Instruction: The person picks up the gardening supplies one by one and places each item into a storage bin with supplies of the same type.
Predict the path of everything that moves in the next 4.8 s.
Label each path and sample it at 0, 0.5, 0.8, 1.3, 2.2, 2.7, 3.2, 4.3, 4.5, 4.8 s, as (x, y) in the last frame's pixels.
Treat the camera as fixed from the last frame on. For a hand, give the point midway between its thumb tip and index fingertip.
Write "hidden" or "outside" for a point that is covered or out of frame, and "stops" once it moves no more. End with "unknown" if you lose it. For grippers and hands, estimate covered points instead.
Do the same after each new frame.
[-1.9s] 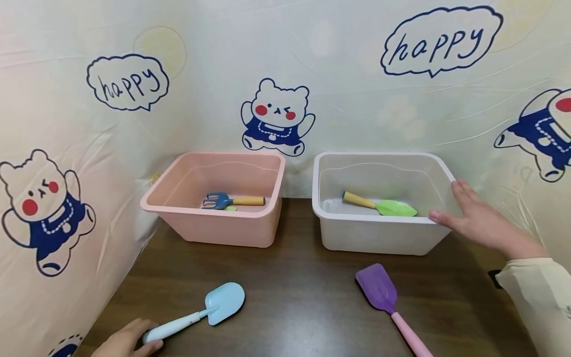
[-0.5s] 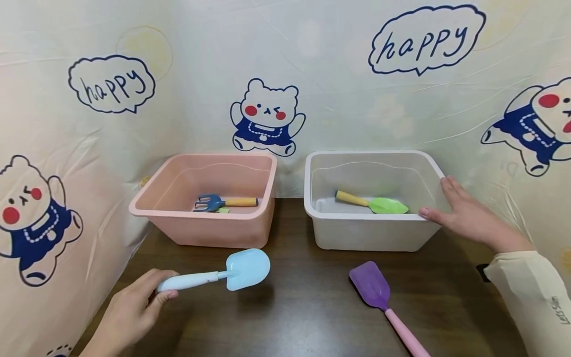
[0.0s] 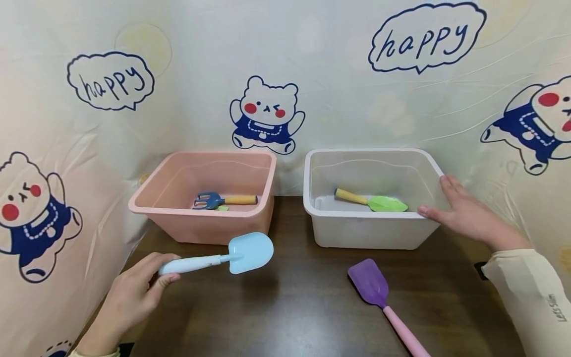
light blue toy shovel: (221, 259) (225, 248) (228, 244) (229, 238) (242, 218) (251, 211) (257, 201) (280, 188) (288, 185) (295, 181)
left hand: (171, 268) (173, 258) (174, 255) (173, 248) (192, 223) (201, 216) (206, 208) (231, 190) (240, 188) (246, 184)

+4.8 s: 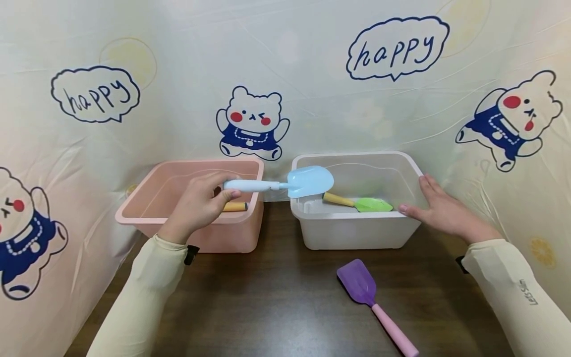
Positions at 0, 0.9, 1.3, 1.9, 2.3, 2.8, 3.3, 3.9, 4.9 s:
light blue toy shovel: (280, 185) (305, 172) (312, 169) (320, 166) (331, 167) (340, 165) (348, 161) (355, 162) (365, 167)
left hand: (233, 190) (258, 174) (266, 171) (275, 168) (286, 168) (294, 165) (304, 160) (312, 160) (325, 163)

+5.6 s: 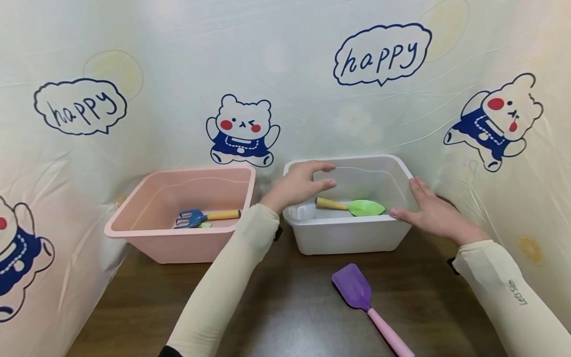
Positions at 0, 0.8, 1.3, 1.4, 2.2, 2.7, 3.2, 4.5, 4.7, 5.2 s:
purple shovel with pink handle: (368, 309) (368, 309) (370, 311) (370, 311) (355, 311) (346, 306) (345, 307) (341, 275) (339, 264) (336, 243)
left hand: (331, 177) (396, 314) outside outside (320, 334) (301, 309) (300, 311) (293, 271) (289, 262) (285, 244)

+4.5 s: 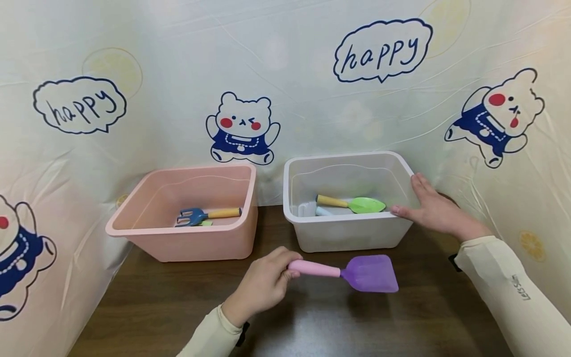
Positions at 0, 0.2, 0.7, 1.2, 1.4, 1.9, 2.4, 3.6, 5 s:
purple shovel with pink handle: (342, 273) (340, 261) (337, 241) (336, 224) (336, 217) (340, 196) (344, 183) (355, 172) hidden
left hand: (294, 269) (290, 259) (286, 242) (285, 224) (285, 216) (289, 196) (295, 183) (309, 169) unknown

